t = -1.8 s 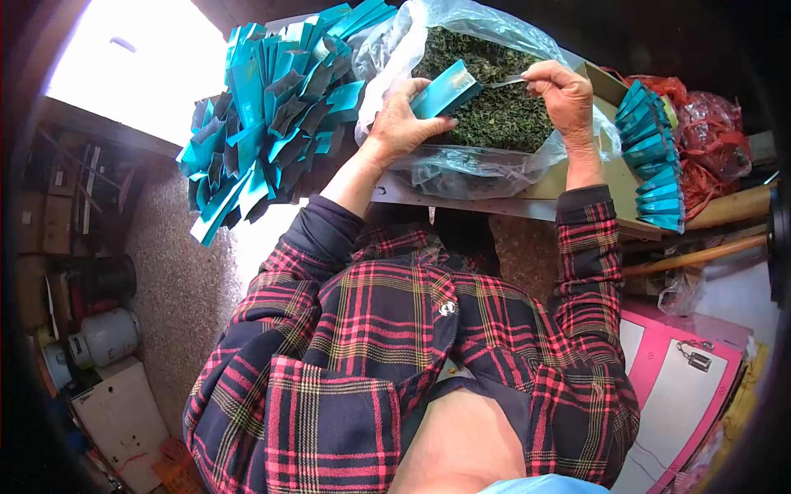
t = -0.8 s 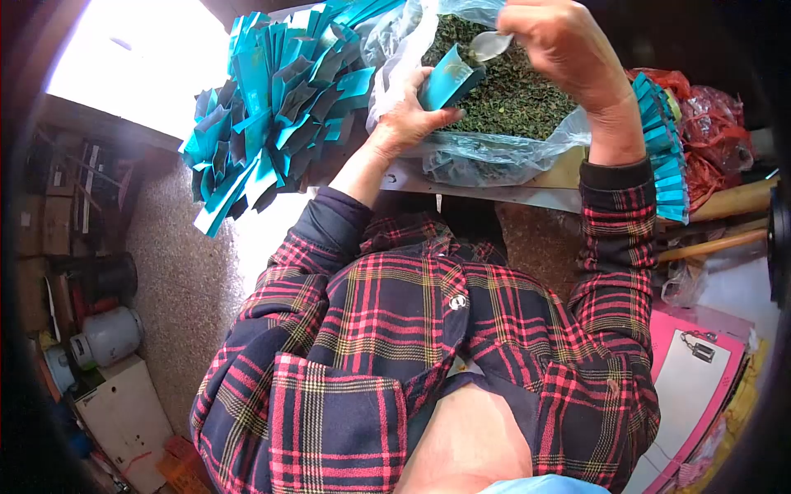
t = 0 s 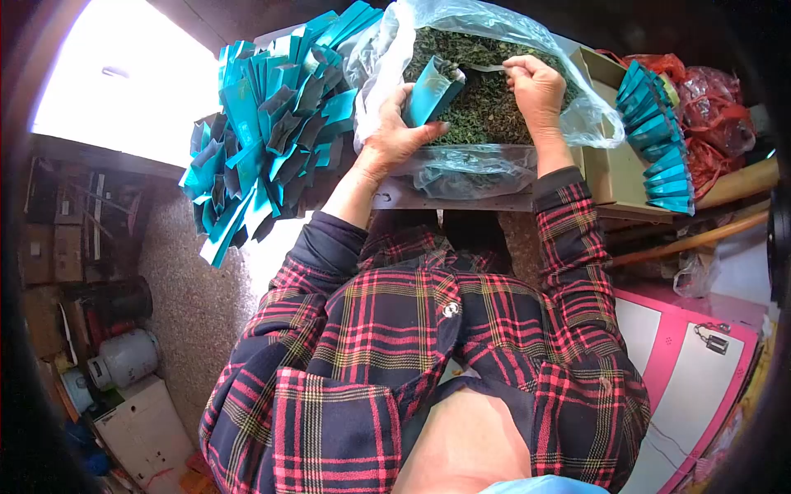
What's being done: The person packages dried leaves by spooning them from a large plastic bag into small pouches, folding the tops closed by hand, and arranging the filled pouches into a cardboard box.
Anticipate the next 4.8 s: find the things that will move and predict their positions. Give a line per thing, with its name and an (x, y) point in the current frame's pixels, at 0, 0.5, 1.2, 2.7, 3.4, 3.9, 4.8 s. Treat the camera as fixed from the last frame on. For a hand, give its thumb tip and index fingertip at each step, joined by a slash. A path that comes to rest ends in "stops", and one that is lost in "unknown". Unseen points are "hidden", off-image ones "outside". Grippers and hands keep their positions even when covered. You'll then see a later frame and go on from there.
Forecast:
clear plastic spoon: (487, 68) (497, 64) (448, 64) (499, 106) stops
teal foil pouch: (434, 91) (436, 92) (437, 90) (475, 82) (471, 86) stops
left hand: (449, 130)/(423, 92) (448, 131)/(418, 89) (444, 127)/(420, 88) (458, 97)/(458, 84) (417, 79)/(482, 91) (417, 80)/(455, 83) (421, 82)/(458, 86)
right hand: (512, 66)/(505, 63) (537, 54)/(527, 51) (466, 49)/(459, 54) (510, 82)/(510, 76) (509, 92)/(511, 82) (498, 94)/(491, 66) (494, 90)/(494, 69)

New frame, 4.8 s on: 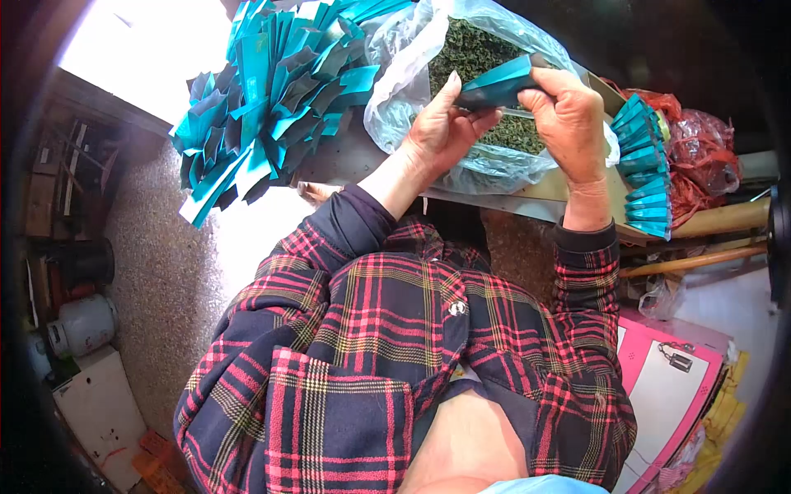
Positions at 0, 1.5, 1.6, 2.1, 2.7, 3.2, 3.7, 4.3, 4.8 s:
teal foil pouch: (497, 85) (648, 186) (646, 185) (643, 180) (643, 180) (646, 180) hidden hidden hidden
left hand: (450, 72)/(482, 83) (508, 110)/(519, 109) (510, 109)/(520, 109) (514, 114)/(521, 115) (512, 116)/(520, 116) (516, 118)/(525, 117) (489, 163)/(505, 136) (289, 47)/(281, 50) (279, 46)/(280, 45)
right hand: (523, 92)/(527, 75) (667, 179)/(665, 177) (664, 179)/(662, 177) (661, 176)/(659, 173) (659, 179)/(662, 171) (663, 180)/(670, 170) (551, 166)/(550, 157) (511, 184)/(510, 175) (515, 190)/(513, 182)

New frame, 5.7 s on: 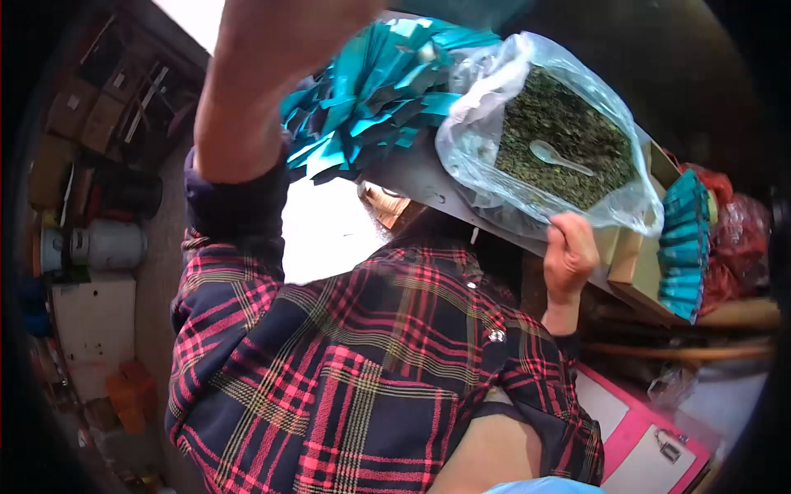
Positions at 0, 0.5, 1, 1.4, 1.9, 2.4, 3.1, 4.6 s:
clear plastic spoon: (559, 159) (559, 159) (559, 159) (559, 159) (559, 159) (559, 159) (559, 159) (557, 141)
teal foil pouch: (463, 12) (613, 215) (592, 212) (601, 186) (590, 183) (582, 170) (549, 142) (521, 101)
left hand: outside (617, 195)/(612, 190) (606, 188)/(603, 182) (574, 199)/(610, 159) (564, 198)/(579, 167) (555, 195)/(567, 162) (546, 180)/(550, 139) (526, 139)/(521, 114)
right hand: (557, 225)/(556, 219) (605, 220)/(625, 203) (571, 197)/(584, 190) (592, 201)/(601, 189) (584, 203)/(586, 189) (582, 186)/(585, 169) (599, 176)/(596, 161) (573, 137)/(572, 138)

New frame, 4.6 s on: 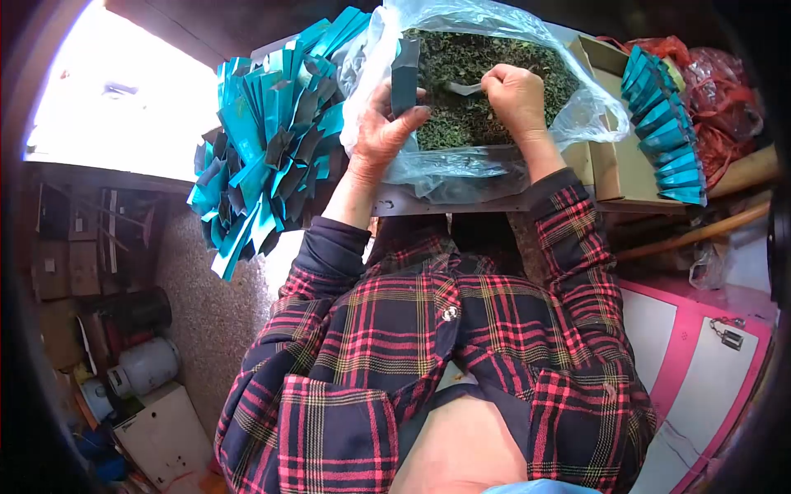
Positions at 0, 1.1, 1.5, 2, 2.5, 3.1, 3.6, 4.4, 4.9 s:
clear plastic spoon: (475, 88) (510, 70) (509, 85) (488, 91) (509, 97) (529, 104) (484, 65) (514, 68) (478, 79)
teal foil pouch: (405, 74) (442, 93) (444, 92) (453, 97) (465, 82) (446, 81) (443, 84) (452, 88) (453, 89)
left hand: (429, 111)/(415, 86) (455, 128)/(423, 94) (454, 127)/(423, 93) (457, 129)/(426, 93) (478, 121)/(441, 80) (466, 118)/(431, 84) (463, 118)/(431, 86) (466, 127)/(433, 85) (467, 129)/(432, 86)
right hand: (486, 76)/(486, 77) (531, 70)/(525, 62) (540, 80)/(533, 73) (503, 88)/(499, 85) (481, 59)/(476, 61) (540, 74)/(539, 78) (497, 59)/(493, 55) (540, 59)/(530, 57) (487, 69)/(482, 71)

